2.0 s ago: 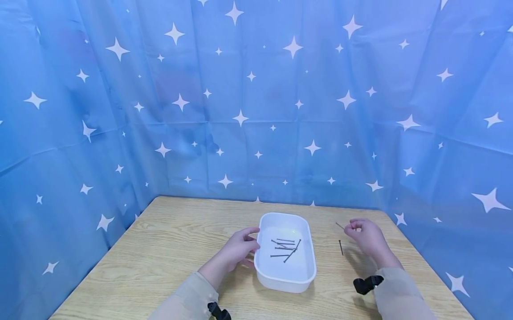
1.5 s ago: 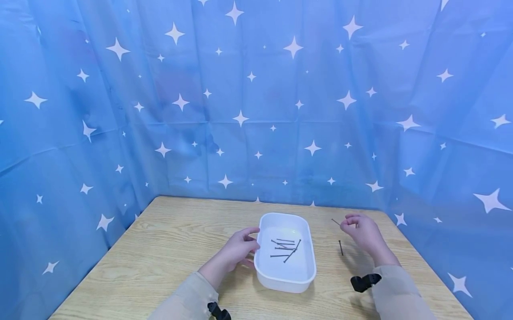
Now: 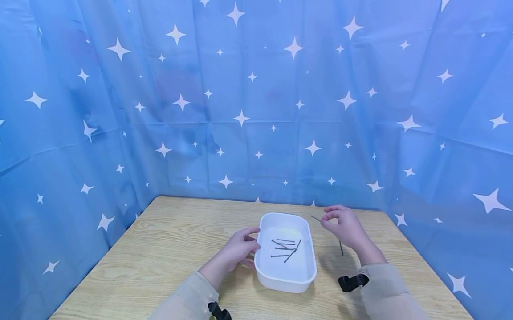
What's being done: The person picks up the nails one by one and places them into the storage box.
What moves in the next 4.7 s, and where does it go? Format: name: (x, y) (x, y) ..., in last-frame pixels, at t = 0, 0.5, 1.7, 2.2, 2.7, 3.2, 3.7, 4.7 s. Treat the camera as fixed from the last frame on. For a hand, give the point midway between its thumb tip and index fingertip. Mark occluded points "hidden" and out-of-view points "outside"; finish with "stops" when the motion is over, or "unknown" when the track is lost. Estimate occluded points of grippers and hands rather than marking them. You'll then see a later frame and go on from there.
dark metal nail: (317, 219) (308, 222) (294, 230) hidden hidden hidden hidden hidden
right hand: (329, 222) (320, 225) (306, 233) (308, 228) (317, 214) (333, 201) (346, 194) (357, 198)

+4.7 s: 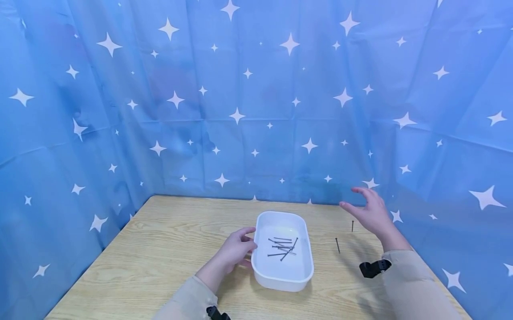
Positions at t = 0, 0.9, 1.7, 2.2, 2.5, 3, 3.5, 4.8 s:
right hand: (353, 196) (349, 214) (346, 227) (347, 234) (346, 238) (345, 243) (347, 247) (349, 248)

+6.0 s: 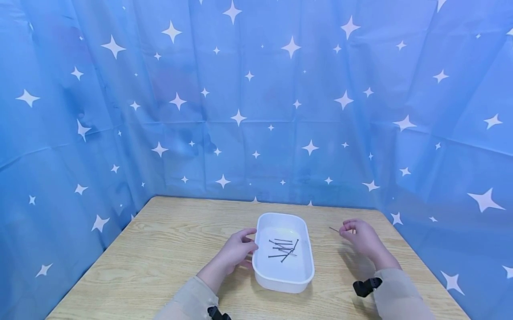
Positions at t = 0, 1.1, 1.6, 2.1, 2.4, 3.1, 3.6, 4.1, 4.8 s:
dark metal nail: (334, 229) (331, 224) (322, 224) (314, 224) (308, 226) (296, 233) (289, 238) (283, 242) hidden
right hand: (347, 233) (343, 228) (335, 227) (326, 227) (321, 228) (309, 235) (302, 240) (297, 243) (296, 239)

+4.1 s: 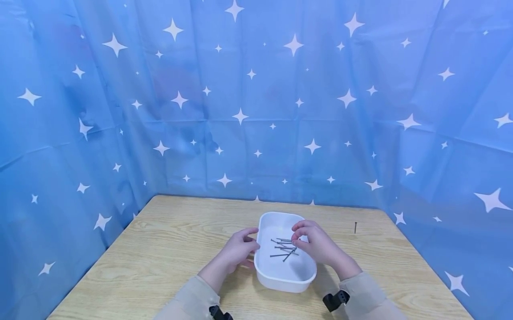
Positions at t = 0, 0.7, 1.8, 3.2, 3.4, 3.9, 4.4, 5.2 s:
right hand: (299, 243) (298, 239) (327, 213) (361, 222) (362, 226) (364, 233) (360, 235) (359, 236)

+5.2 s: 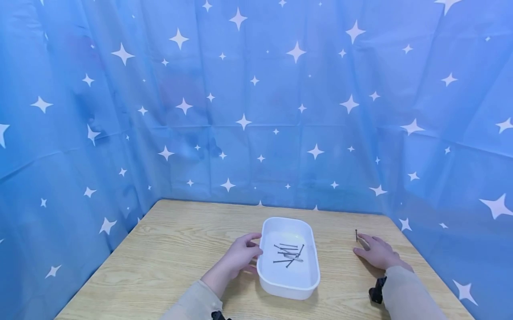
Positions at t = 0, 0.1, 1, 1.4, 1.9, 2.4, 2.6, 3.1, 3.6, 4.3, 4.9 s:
dark metal nail: (356, 235) (356, 235) (358, 240) (359, 242) (349, 241) (343, 241) (343, 242) (344, 242) (349, 238) (351, 228) (346, 219)
right hand: (363, 242) (363, 242) (362, 250) (366, 246) (361, 245) (357, 247) (357, 248) (360, 249) (363, 245) (365, 234) (361, 225)

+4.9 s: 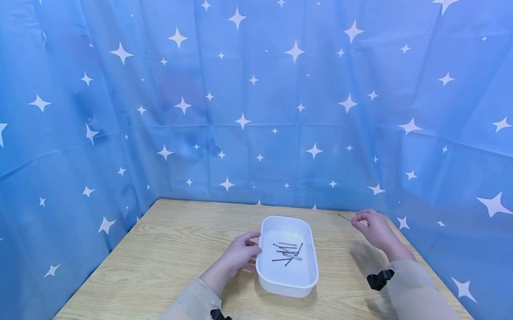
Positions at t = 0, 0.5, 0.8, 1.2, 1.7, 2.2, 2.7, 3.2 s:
dark metal nail: (345, 218) (338, 215) (332, 216) (321, 221) (308, 232) (297, 240) (292, 245) hidden
right hand: (359, 223) (353, 220) (346, 220) (336, 226) (323, 236) (313, 244) (307, 248) (308, 243)

